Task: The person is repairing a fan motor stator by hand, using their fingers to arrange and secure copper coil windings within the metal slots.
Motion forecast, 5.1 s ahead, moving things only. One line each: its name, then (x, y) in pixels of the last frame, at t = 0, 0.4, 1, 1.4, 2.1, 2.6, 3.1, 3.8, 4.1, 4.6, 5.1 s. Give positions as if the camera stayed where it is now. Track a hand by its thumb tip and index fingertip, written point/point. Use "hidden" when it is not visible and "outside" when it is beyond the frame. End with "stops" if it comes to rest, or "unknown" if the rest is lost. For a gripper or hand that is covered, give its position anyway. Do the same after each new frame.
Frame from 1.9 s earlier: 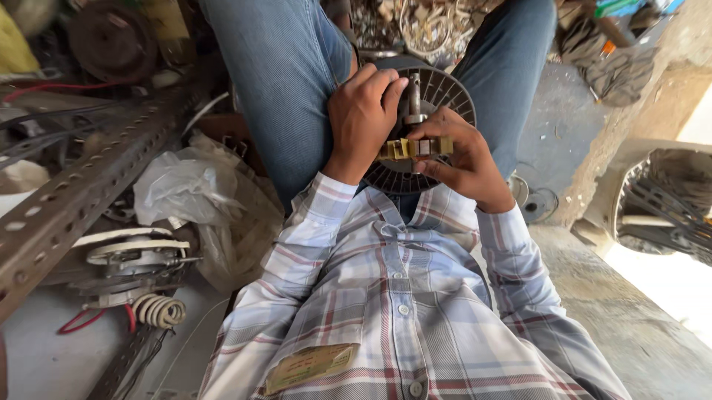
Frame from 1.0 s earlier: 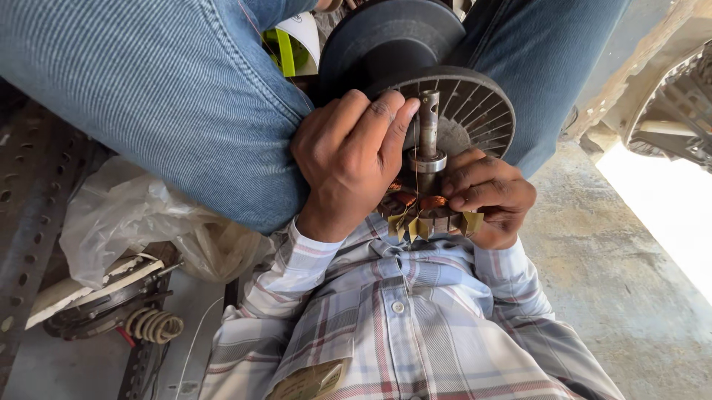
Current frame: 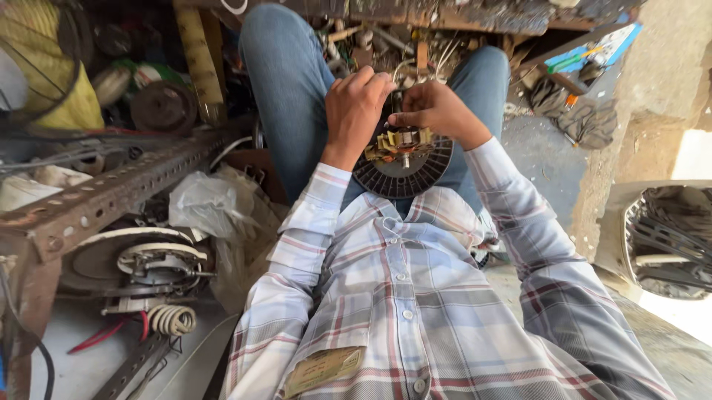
fan motor stator with shaft and copper coils: (403, 141) (396, 154) (394, 135) (402, 146) (398, 135) (400, 137) (397, 138) (397, 148) (396, 137) stops
left hand: (392, 81)/(384, 82) (393, 87)/(380, 89) (406, 193)/(405, 181) (385, 197)/(381, 199) (384, 87)/(377, 86) (398, 59)/(384, 62) (408, 199)/(406, 185) (394, 91)/(382, 91) (394, 75)/(378, 71) (411, 189)/(402, 188) (397, 183)/(383, 181)
right hand: (394, 118)/(405, 121) (390, 133)/(390, 126) (412, 117)/(408, 113) (415, 182)/(407, 169) (426, 104)/(430, 106) (396, 113)/(390, 110) (422, 122)/(415, 116) (407, 187)/(405, 166) (409, 107)/(414, 104) (422, 118)/(414, 114) (409, 182)/(406, 162)

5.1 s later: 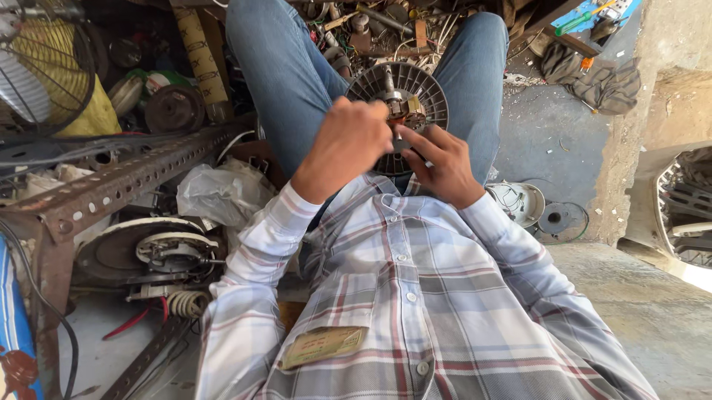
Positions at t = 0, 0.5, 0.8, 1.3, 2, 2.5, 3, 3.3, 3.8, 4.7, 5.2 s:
fan motor stator with shaft and copper coils: (398, 110) (395, 116) (394, 114) (392, 125) (398, 117) stops
left hand: (393, 147)/(379, 144) (382, 79)/(368, 82) (382, 67)/(372, 59) (392, 65)/(370, 65) (397, 179)/(397, 172) (400, 85)/(381, 83) (406, 45)/(390, 39) (407, 30)/(388, 29) (407, 178)/(402, 176) (383, 94)/(372, 90) (404, 29)/(387, 37)
right hand: (407, 153)/(403, 130) (394, 167)/(398, 125) (399, 164)/(402, 130) (392, 96)/(389, 93) (414, 152)/(406, 142) (402, 159)/(400, 131) (394, 93)/(391, 89) (392, 91)/(387, 87) (426, 97)/(425, 90) (401, 159)/(397, 139) (398, 89)/(394, 85)

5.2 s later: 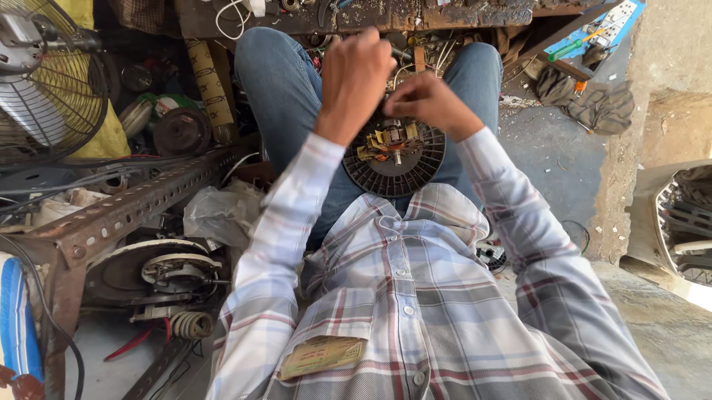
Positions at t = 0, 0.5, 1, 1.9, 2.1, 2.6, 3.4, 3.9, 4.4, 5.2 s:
left hand: (395, 57)/(380, 65) (391, 203)/(391, 193) (383, 96)/(367, 98) (387, 191)/(383, 183) (376, 132)/(362, 137) (397, 69)/(388, 67) (378, 137)/(364, 145) (380, 105)/(368, 100) (414, 170)/(412, 159) (377, 107)/(370, 108)
right hand: (393, 112)/(388, 108) (416, 129)/(417, 133) (412, 170)/(416, 154) (407, 155)/(409, 151) (399, 176)/(397, 155) (393, 115)/(388, 109) (404, 182)/(398, 156) (408, 110)/(417, 115) (411, 119)/(407, 117) (404, 179)/(401, 156)

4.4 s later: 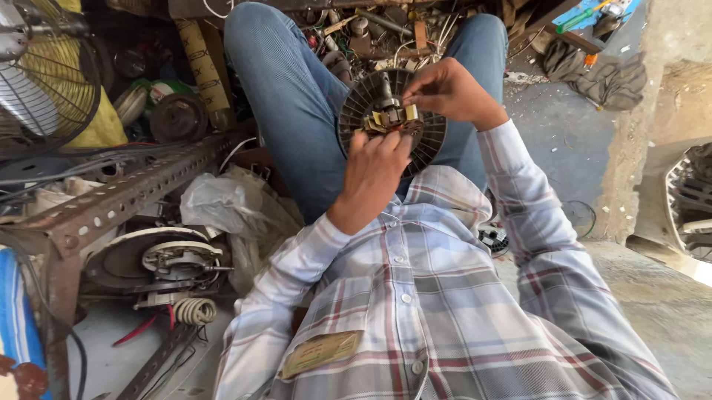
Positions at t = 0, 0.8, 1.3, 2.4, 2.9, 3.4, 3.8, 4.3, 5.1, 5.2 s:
left hand: (414, 156)/(411, 144) (376, 90)/(368, 92) (403, 86)/(395, 91) (400, 56)/(390, 55) (399, 160)/(394, 165) (375, 109)/(365, 115) (397, 48)/(383, 56) (395, 183)/(388, 174) (358, 68)/(352, 74) (368, 59)/(361, 69)
right hand: (411, 102)/(406, 100) (404, 165)/(400, 141) (405, 92)/(400, 85) (414, 94)/(418, 96) (409, 106)/(398, 104) (402, 165)/(393, 138) (393, 96)/(390, 90) (415, 90)/(409, 84) (412, 134)/(419, 133) (413, 83)/(425, 94)

